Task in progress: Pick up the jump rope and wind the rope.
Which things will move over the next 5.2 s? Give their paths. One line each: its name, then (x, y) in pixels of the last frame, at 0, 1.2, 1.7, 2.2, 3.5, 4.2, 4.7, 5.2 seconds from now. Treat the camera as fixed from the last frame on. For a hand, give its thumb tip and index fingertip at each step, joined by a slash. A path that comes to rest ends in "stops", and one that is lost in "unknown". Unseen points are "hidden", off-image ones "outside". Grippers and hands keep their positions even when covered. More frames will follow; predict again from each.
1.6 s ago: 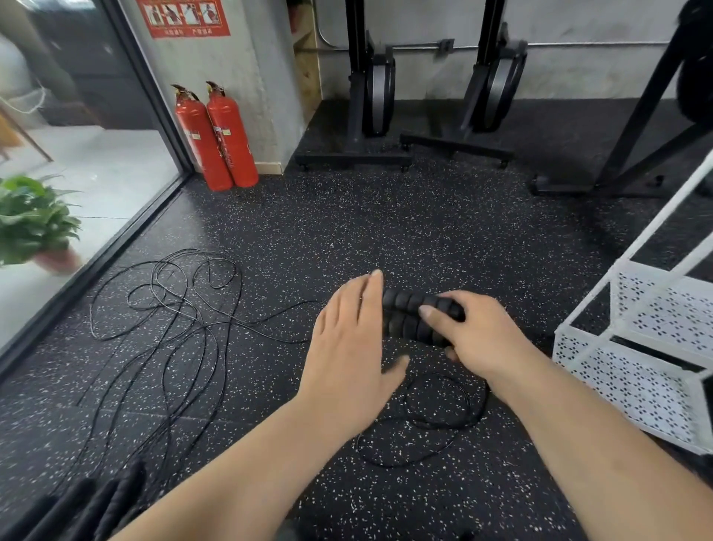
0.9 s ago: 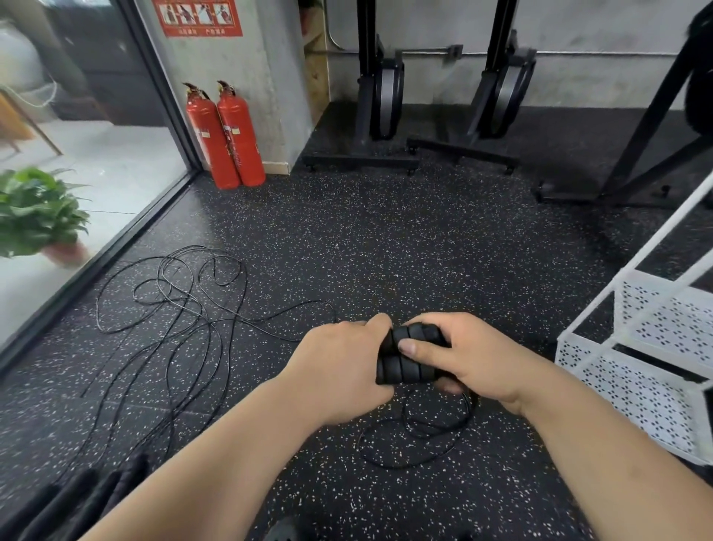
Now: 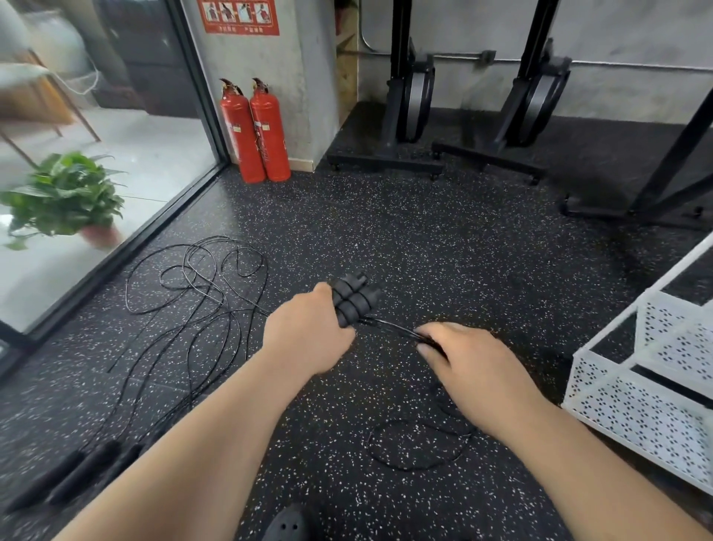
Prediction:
black jump rope with foam handles: (345, 303) (383, 303) (402, 357) (437, 395) (431, 389) (445, 318) (386, 312) (429, 372)
left hand: (349, 321)/(327, 305) (383, 322)/(369, 301) (389, 372)/(384, 346) (420, 406)/(424, 381) (414, 396)/(411, 370) (451, 352)/(434, 318) (395, 343)/(373, 322) (411, 387)/(419, 348)
right hand: (420, 339)/(413, 327) (410, 343)/(399, 363) (421, 344)/(423, 345) (436, 358)/(442, 355) (427, 357)/(442, 357) (456, 322)/(461, 349) (428, 344)/(428, 357) (433, 339)/(443, 339)

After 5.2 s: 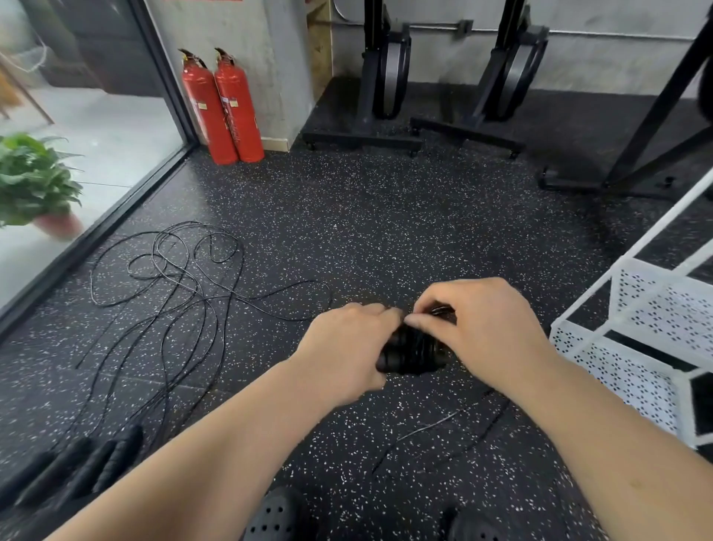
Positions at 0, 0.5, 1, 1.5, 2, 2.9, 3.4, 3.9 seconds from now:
black jump rope with foam handles: (404, 349) (448, 364) (405, 287) (372, 307) (434, 373) (364, 293) (426, 361) (459, 308)
left hand: (387, 365)/(395, 325) (426, 388)/(441, 341) (405, 324)/(388, 278) (364, 336)/(361, 306) (406, 394)/(411, 358) (375, 314)/(349, 287) (410, 393)/(420, 337) (422, 352)/(425, 302)
right hand: (406, 314)/(417, 314) (440, 307)/(464, 332) (427, 302)/(424, 329) (395, 334)/(401, 337) (427, 335)/(442, 333) (405, 333)/(414, 347) (425, 330)/(458, 331) (458, 301)/(459, 316)

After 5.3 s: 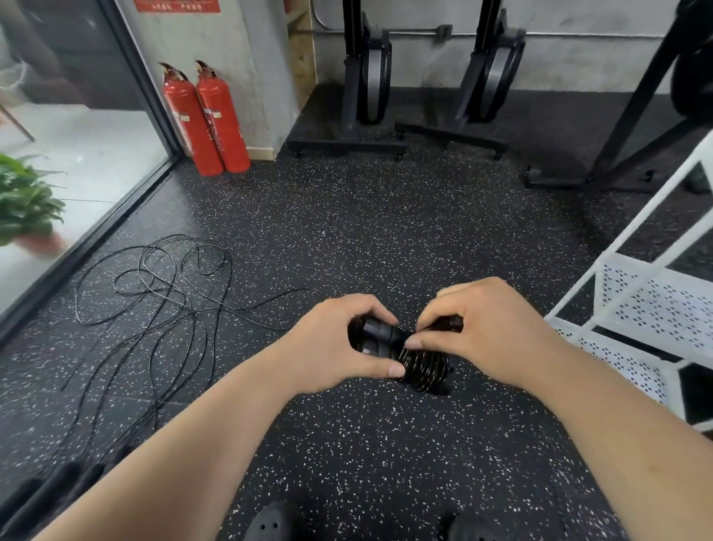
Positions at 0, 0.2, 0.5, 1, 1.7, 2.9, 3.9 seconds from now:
black jump rope with foam handles: (410, 357) (417, 361) (400, 340) (383, 313) (366, 317) (372, 301) (385, 320)
left hand: (402, 372)/(396, 329) (399, 374)/(409, 324) (377, 348)/(386, 286) (367, 284)/(385, 270) (352, 259)/(392, 289) (356, 266)/(377, 278) (387, 275)/(401, 296)
right hand: (406, 343)/(417, 333) (414, 349)/(424, 327) (408, 333)/(412, 313) (378, 293)/(401, 290) (381, 290)/(381, 282) (386, 286)/(384, 277) (399, 285)/(400, 266)

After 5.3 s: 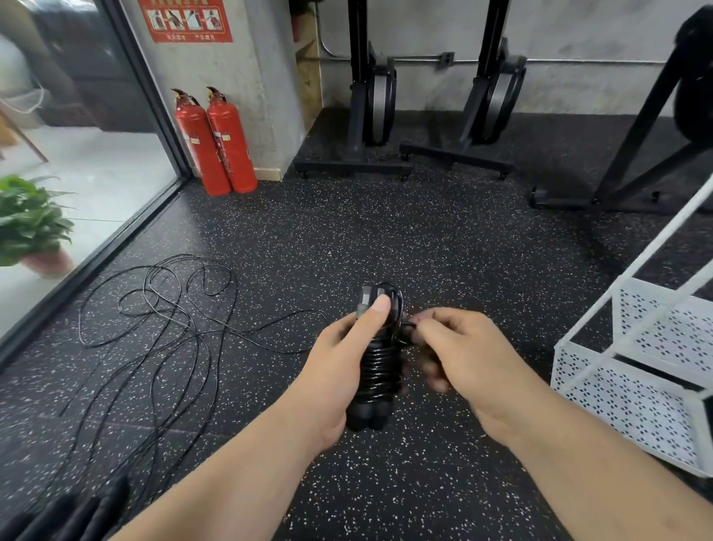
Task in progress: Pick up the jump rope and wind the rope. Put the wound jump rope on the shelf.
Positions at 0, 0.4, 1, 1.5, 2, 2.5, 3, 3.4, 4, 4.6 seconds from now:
black jump rope with foam handles: (378, 359) (363, 345) (386, 346) (405, 354) (417, 337) (457, 357) (575, 409) outside outside outside
left hand: (387, 300)/(406, 327) (375, 290)/(381, 326) (366, 288)/(402, 313) (379, 313)/(395, 324) (396, 300)/(408, 311) (430, 316)/(458, 347) (540, 339)/(516, 351) outside/(697, 389) outside outside
right hand: (419, 329)/(407, 341) (359, 366)/(353, 388) (422, 297)/(414, 306) (439, 294)/(385, 317) (450, 276)/(412, 292) (476, 296)/(453, 316) (589, 318)/(546, 343) outside outside outside

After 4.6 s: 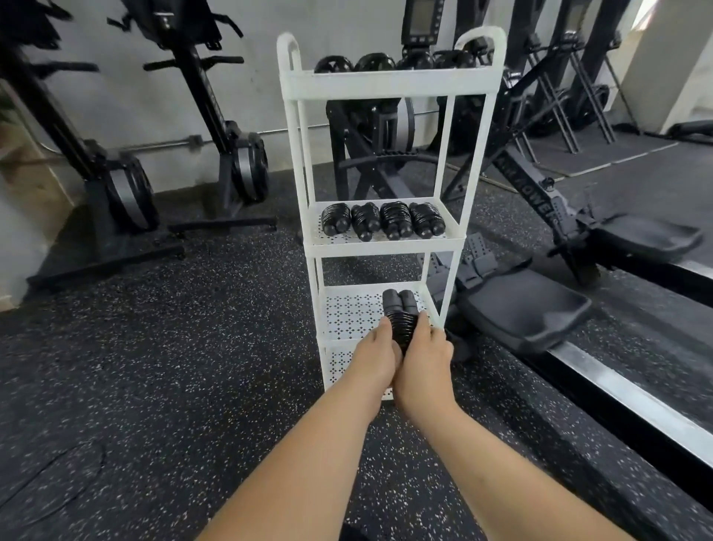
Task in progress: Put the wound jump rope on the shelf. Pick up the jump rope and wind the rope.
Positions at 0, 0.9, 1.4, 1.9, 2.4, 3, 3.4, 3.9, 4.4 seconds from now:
black jump rope with foam handles: (401, 321) (411, 299) (412, 302) (416, 309) stops
left hand: (383, 318)/(398, 346) (386, 385)/(374, 336) (378, 388)/(370, 339) (330, 380)/(312, 331) (108, 450)/(67, 382) outside outside outside outside
right hand: (400, 345)/(429, 312) (407, 320)/(415, 290) (402, 330)/(410, 300) (357, 337)/(354, 309) (154, 398)/(157, 347) outside outside outside outside

